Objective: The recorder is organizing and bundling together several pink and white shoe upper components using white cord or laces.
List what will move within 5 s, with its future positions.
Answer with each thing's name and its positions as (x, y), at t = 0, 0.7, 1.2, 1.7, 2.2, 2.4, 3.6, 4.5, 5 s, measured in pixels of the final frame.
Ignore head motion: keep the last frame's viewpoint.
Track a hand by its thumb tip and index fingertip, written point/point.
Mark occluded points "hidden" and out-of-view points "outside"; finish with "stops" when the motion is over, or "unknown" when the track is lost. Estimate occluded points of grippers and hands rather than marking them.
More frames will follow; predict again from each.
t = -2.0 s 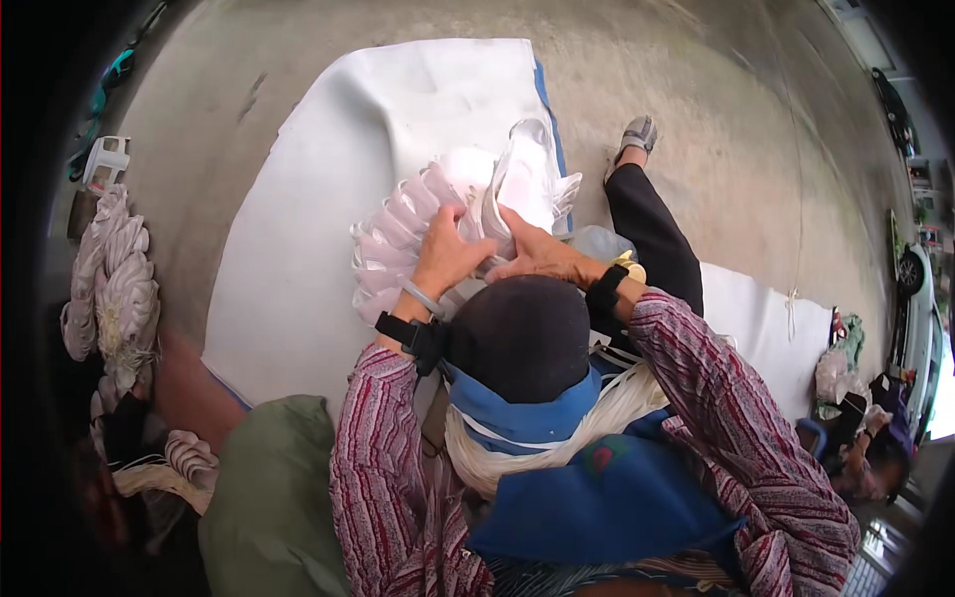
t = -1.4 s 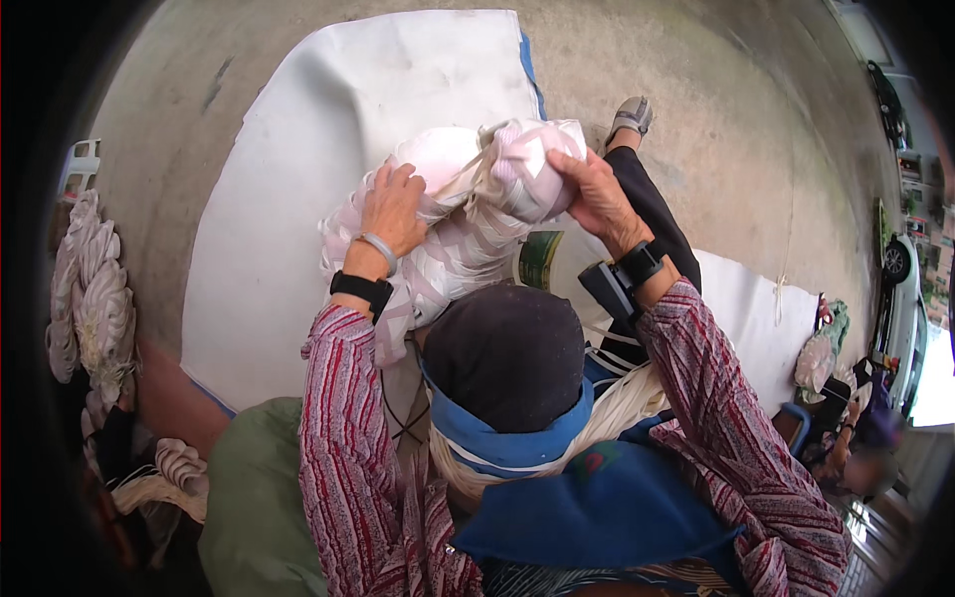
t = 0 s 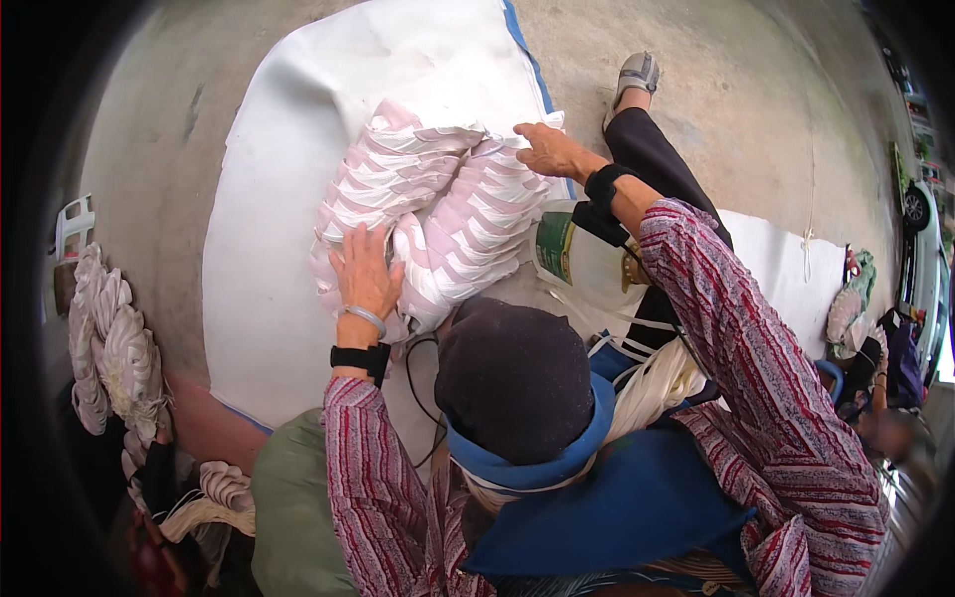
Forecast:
bundle of pink and white shoe uppers: (430, 216) (425, 220) (429, 228) (439, 213) (428, 225) (425, 224) (425, 235) (388, 256) (408, 244)
white cord: (480, 137) (495, 157) (499, 163) (502, 166) (485, 172) (470, 175) (427, 173) (400, 276) (400, 282)
left hand: (396, 265)/(377, 227) (385, 295)/(373, 274) (419, 284)/(401, 269) (408, 212)/(379, 193) (355, 194)/(348, 187) (367, 222)/(353, 202) (340, 185)/(320, 198) (323, 288)/(317, 294) (343, 279)/(312, 266)
right hand: (520, 153)/(518, 131) (522, 176)/(523, 187) (506, 183)/(519, 182) (516, 168)/(523, 178) (500, 193)/(497, 187) (488, 194)/(496, 190) (469, 185)/(470, 199) (470, 278)/(474, 294) (458, 308)/(466, 319)

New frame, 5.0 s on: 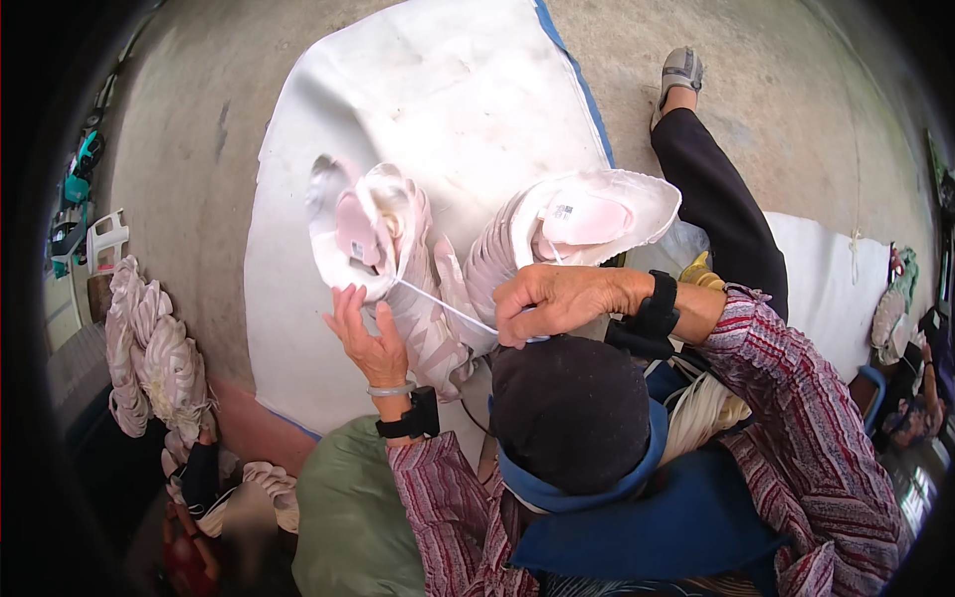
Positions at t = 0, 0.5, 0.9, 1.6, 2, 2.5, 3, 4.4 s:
bundle of pink and white shoe uppers: (455, 269) (468, 259) (448, 270) (460, 240) (467, 241) (465, 263) (479, 242) (476, 240)
white cord: (451, 309) (460, 299) (444, 318) (513, 233) (534, 221) (520, 227) (531, 192) (494, 211)
left hand: (391, 303)/(358, 292) (418, 217)/(396, 206) (347, 274)/(350, 266) (516, 236)/(514, 221) (521, 232)/(512, 225) (506, 233)/(503, 236) (519, 228)/(509, 223) (490, 195)/(491, 199)
right hand: (511, 334)/(519, 343) (505, 341)/(512, 349) (507, 327)/(511, 334) (536, 223)/(526, 232) (551, 196)/(557, 209) (550, 202)/(553, 202) (590, 100)/(594, 96) (502, 228)/(499, 214)

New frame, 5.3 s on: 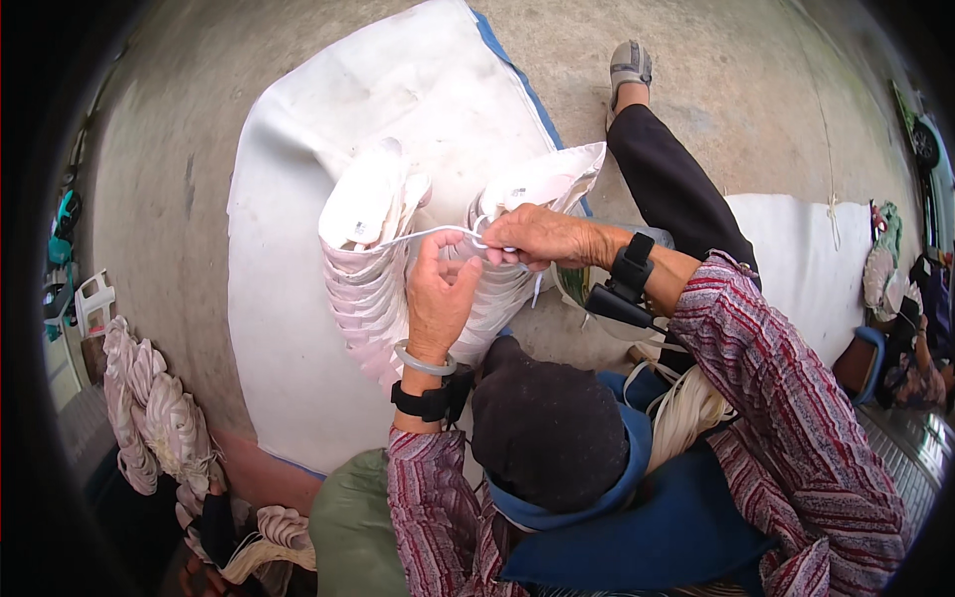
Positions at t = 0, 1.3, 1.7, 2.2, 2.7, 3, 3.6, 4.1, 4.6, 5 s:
white cord: (448, 230) (429, 240) (446, 244) (437, 241) (441, 241) (435, 239) (437, 231) (420, 268) (452, 232) (420, 229)
left hand: (474, 265)/(461, 238) (477, 249)/(488, 249) (459, 245)/(485, 244) (459, 243)/(479, 236) (448, 241)/(454, 237) (448, 242)/(454, 231) (409, 241)/(423, 230) (375, 255)/(406, 248) (310, 279)/(324, 274) (359, 195)/(385, 195)
right hand: (484, 236)/(495, 262) (434, 200)/(425, 196) (492, 252)/(484, 242) (469, 258)/(488, 278) (478, 261)/(487, 261) (480, 253)/(487, 255) (487, 186)/(472, 190) (498, 276)/(475, 293) (571, 179)/(572, 179) (469, 246)/(471, 235)

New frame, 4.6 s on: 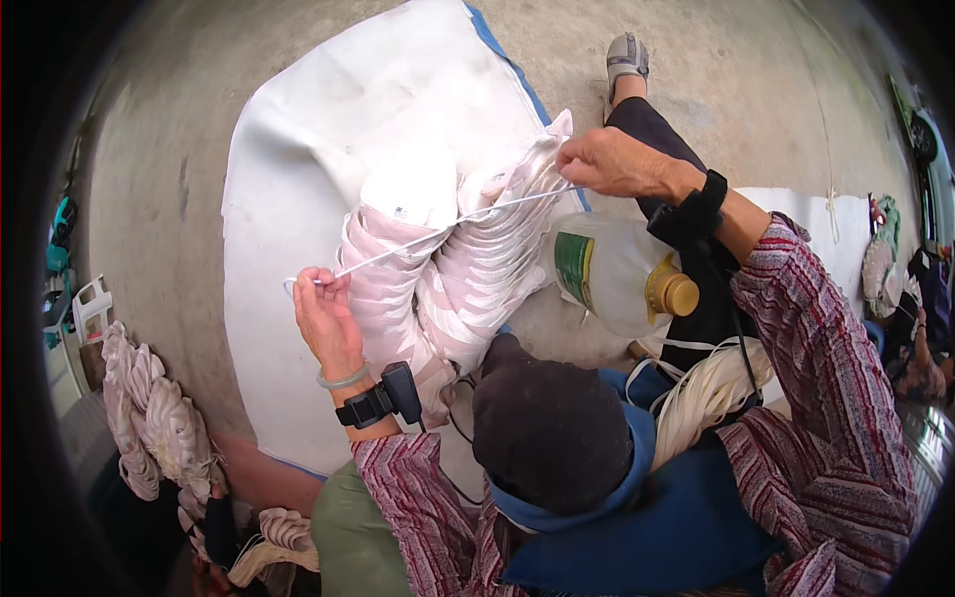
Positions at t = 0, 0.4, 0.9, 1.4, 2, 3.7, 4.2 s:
white cord: (448, 227) (413, 223) (422, 211) (410, 207) (472, 225) (472, 214) (470, 190)
left hand: (302, 277)/(317, 272) (349, 188)/(377, 189) (374, 187)/(408, 187) (479, 247)/(472, 231) (425, 218)/(435, 220) (460, 224)/(458, 232) (448, 222)/(448, 236)
right hand: (570, 171)/(572, 171) (464, 240)/(467, 229) (437, 199)/(437, 223) (433, 198)/(438, 228) (494, 171)/(497, 193) (490, 209)/(489, 205) (500, 180)/(503, 195)

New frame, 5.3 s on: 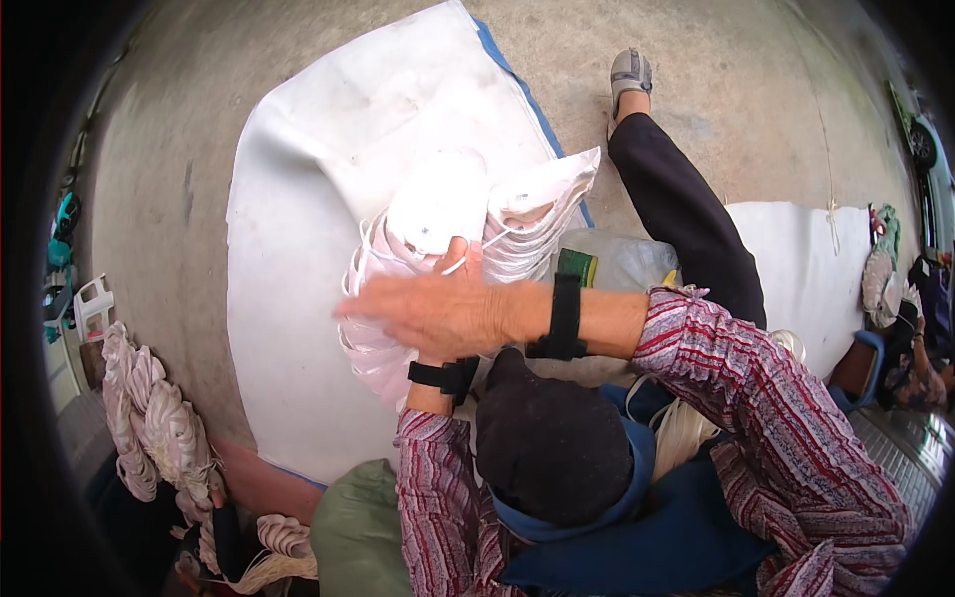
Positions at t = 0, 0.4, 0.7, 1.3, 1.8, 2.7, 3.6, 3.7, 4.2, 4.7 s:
bundle of pink and white shoe uppers: (455, 257) (449, 265) (439, 279) (435, 276) (451, 275) (460, 273) (469, 286) (465, 284) (483, 266) (473, 256)
white cord: (391, 239) (447, 245) (470, 239) (461, 242) (463, 233) (482, 233) (379, 241) (409, 309) (449, 285) (430, 271)
left hand: (473, 255)/(473, 243) (479, 249)/(478, 261) (478, 246)/(489, 258) (473, 258)/(473, 250) (466, 252)/(460, 244) (460, 218)/(474, 240) (473, 278)/(468, 274) (464, 272)/(460, 269) (451, 260)/(444, 267) (434, 265)/(431, 265)
right hand: (404, 306)/(367, 283) (485, 250)/(469, 233) (496, 225)/(495, 227) (481, 241)/(493, 253) (464, 233)/(472, 249) (508, 232)/(517, 236) (416, 250)/(409, 243) (428, 268)/(411, 237) (469, 277)/(475, 258) (464, 287)/(466, 269)

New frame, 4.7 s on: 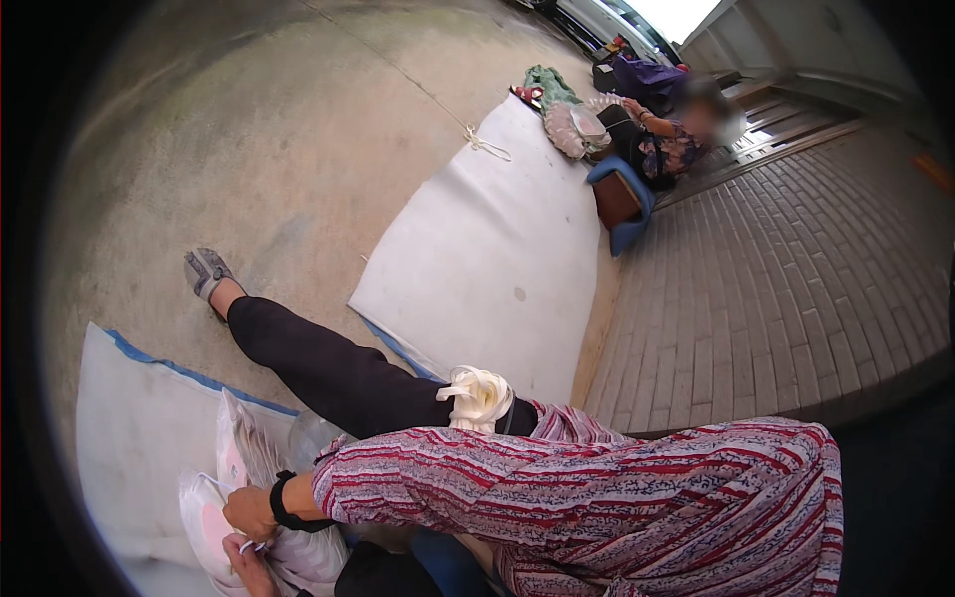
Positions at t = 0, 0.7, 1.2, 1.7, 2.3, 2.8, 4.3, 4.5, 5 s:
bundle of pink and white shoe uppers: (254, 507) (233, 482) (213, 449) (198, 407) (193, 412) (237, 538) (258, 536) (258, 540) (266, 529)
white cord: (248, 546) hidden hidden hidden hidden (255, 515) (222, 485) (220, 492) (244, 534)
left hand: (246, 537)/(246, 538) (255, 541)/(253, 531) (236, 525)/(228, 520) (211, 511)/(188, 514) (180, 500)/(163, 503) (257, 526)/(261, 524) (241, 507)/(246, 501) (243, 512)/(250, 506) (194, 570)/(198, 552)
right hand: (270, 538)/(260, 523) (256, 529)/(256, 522) (243, 483)/(239, 475) (222, 423)/(221, 424) (213, 415)/(218, 419) (263, 505)/(263, 501) (229, 493)/(243, 500) (219, 499)/(236, 511) (258, 490)/(259, 480)

